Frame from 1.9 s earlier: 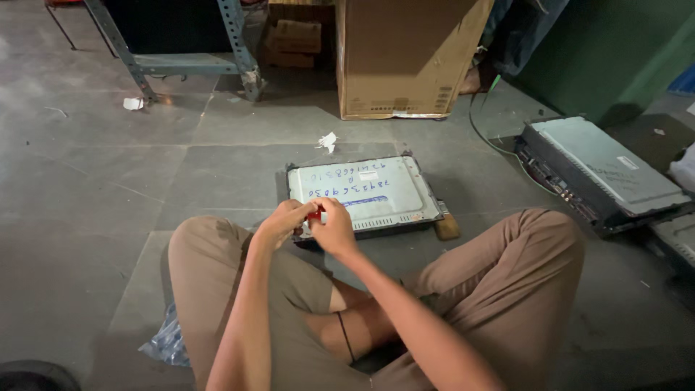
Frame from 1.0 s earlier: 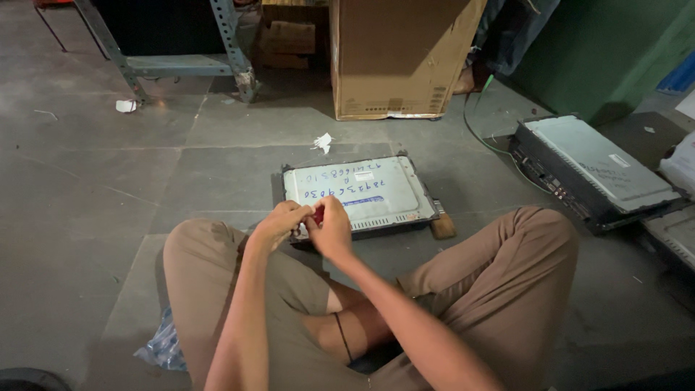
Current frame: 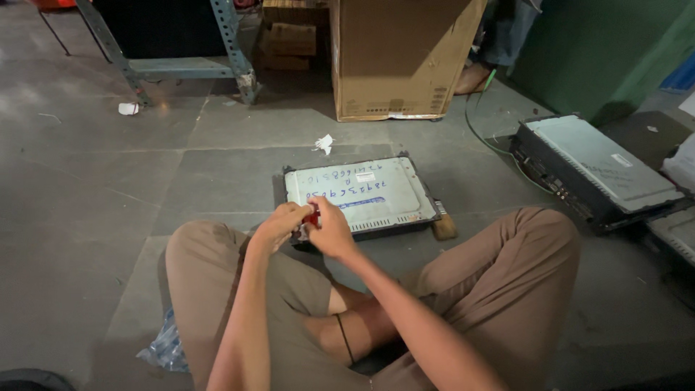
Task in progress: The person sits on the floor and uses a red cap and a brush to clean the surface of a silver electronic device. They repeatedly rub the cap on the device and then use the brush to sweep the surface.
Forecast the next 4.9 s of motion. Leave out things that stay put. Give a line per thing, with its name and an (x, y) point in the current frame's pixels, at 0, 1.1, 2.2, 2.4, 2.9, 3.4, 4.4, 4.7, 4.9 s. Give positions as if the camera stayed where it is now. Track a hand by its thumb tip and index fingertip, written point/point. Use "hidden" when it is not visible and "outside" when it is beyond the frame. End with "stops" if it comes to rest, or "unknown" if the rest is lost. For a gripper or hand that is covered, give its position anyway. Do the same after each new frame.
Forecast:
red-handled screwdriver: (312, 217) (310, 222) (328, 213) (326, 213) (333, 212) (334, 212) (335, 212) (337, 212) (336, 220)
left hand: (310, 208)/(310, 220) (311, 210)/(308, 224) (313, 232)/(312, 228) (313, 233)/(305, 230) (296, 207)/(297, 209) (282, 189)/(290, 179) (263, 189)/(284, 173) (272, 196)/(280, 199) (286, 215)/(277, 221)
right hand: (308, 220)/(311, 203) (311, 221)/(304, 206) (323, 214)/(331, 204) (319, 216)/(330, 206) (324, 214)/(334, 205) (326, 213)/(334, 206) (328, 213)/(337, 208) (329, 211)/(338, 208) (344, 205)/(344, 215)

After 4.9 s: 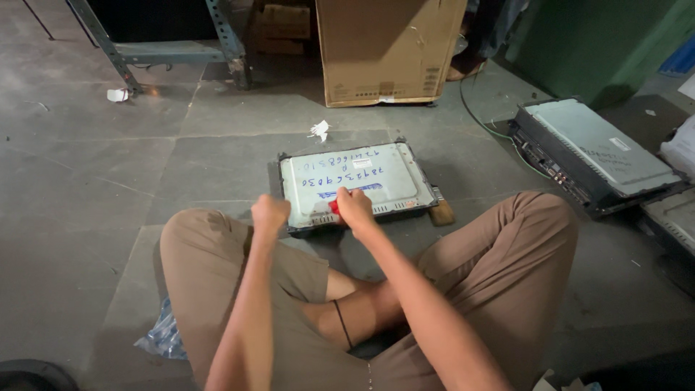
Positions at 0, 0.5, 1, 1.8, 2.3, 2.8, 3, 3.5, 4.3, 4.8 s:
silver amplifier with blue writing: (357, 184) (357, 184) (354, 180) (350, 174) (356, 174) (349, 163) (346, 164) (345, 173) stops
red-handled screwdriver: (336, 206) (339, 239) (340, 235) (351, 241) (353, 240) (372, 198) (380, 180) (330, 193) (319, 199) (315, 198)
left hand: (284, 201)/(276, 207) (284, 211)/(281, 209) (288, 216)/(285, 214) (284, 181)/(269, 177) (284, 178)/(281, 172) (313, 201)/(309, 201) (314, 204)/(308, 205) (303, 212)/(302, 208) (306, 218)/(295, 218) (305, 211)/(306, 205)
right hand: (343, 191)/(343, 200) (337, 219)/(338, 230) (343, 214)/(345, 226) (332, 224)/(340, 231) (341, 227)/(342, 233) (397, 194)/(403, 195) (370, 185)/(370, 179) (322, 198)/(324, 188) (315, 202)/(314, 191) (307, 202)/(305, 190)

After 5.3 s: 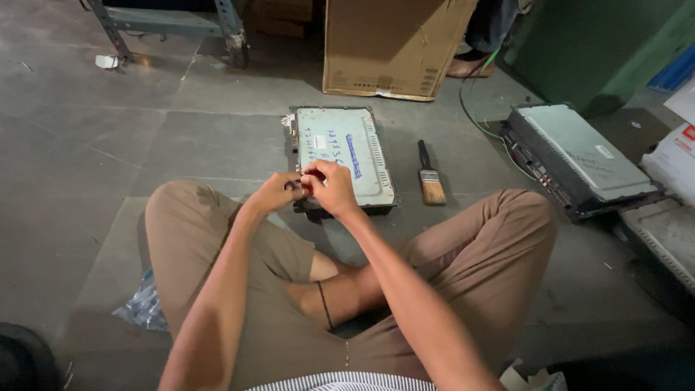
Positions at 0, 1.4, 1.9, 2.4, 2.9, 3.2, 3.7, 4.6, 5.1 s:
red-handled screwdriver: (312, 180) (303, 179) (299, 180) (302, 177) (303, 178) (307, 179) (297, 180) (304, 178) (301, 184)
right hand: (306, 176)/(306, 171) (303, 179)/(296, 169) (297, 176)/(292, 170) (297, 178)/(300, 169) (302, 179)/(296, 171) (300, 179)/(301, 172) (298, 183)/(295, 172) (306, 180)/(304, 169) (305, 183)/(293, 169)

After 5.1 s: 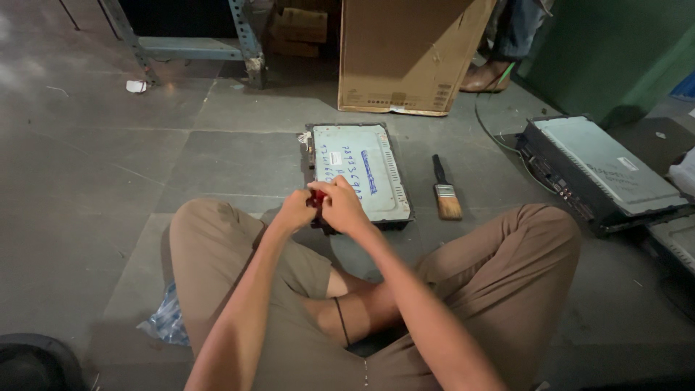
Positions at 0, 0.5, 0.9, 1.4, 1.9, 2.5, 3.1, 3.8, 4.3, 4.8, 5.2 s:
red-handled screwdriver: (318, 198) (312, 196) (317, 193) (321, 193) (319, 194) (320, 197) (316, 194) (316, 198) (319, 196) (320, 194) (333, 193)
right hand: (322, 197)/(311, 183) (316, 196)/(313, 184) (316, 199)/(316, 184) (317, 193)/(328, 187) (316, 194)/(319, 187) (311, 200)/(322, 187) (317, 195)/(314, 188) (318, 199)/(316, 191) (320, 197)/(320, 187) (320, 200)/(317, 188) (330, 191)/(330, 182)

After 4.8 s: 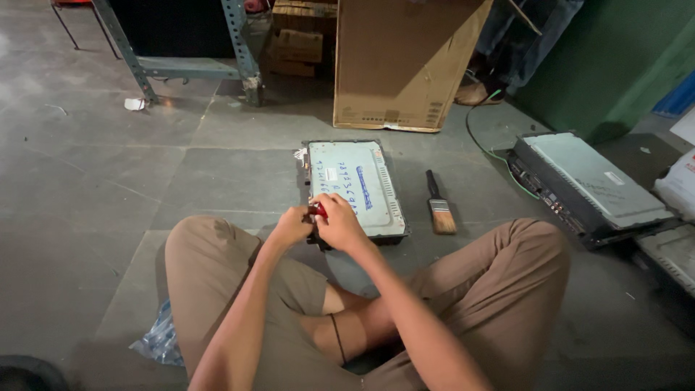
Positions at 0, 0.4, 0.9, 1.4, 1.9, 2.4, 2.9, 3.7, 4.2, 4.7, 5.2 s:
left hand: (314, 221)/(318, 212) (311, 228)/(315, 222) (312, 227)/(315, 223) (315, 232)/(315, 224) (323, 235)/(312, 229) (322, 232)/(315, 230) (322, 231)/(316, 225) (325, 232)/(324, 220) (325, 233)/(322, 229) (327, 233)/(327, 223) (327, 227)/(325, 218)
right hand: (319, 216)/(316, 205) (329, 208)/(330, 199) (325, 212)/(325, 202) (325, 213)/(321, 205) (324, 216)/(319, 207) (324, 214)/(319, 206) (326, 213)/(322, 205) (324, 212)/(319, 201) (325, 217)/(317, 206) (324, 220)/(316, 207) (322, 217)/(318, 201)

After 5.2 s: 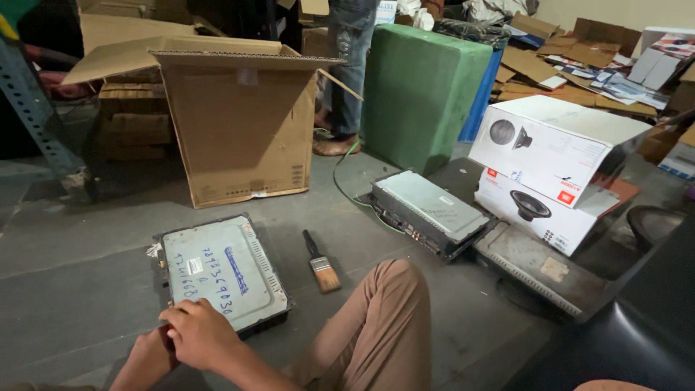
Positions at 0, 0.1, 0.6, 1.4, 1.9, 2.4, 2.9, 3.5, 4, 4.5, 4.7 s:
red-handled screwdriver: (172, 332) (173, 331) (171, 330) (171, 332) (164, 336) (159, 342) (171, 335) (178, 323) (174, 327) (171, 334) (173, 333)
left hand: (190, 338)/(186, 328) (189, 336)/(184, 325) (188, 339)/(184, 332) (183, 346)/(178, 341) (182, 345)/(178, 340) (184, 347)/(178, 348) (188, 345)/(180, 345) (192, 347)/(182, 341) (188, 339)/(183, 338) (186, 338)/(177, 338) (183, 337)/(178, 336)

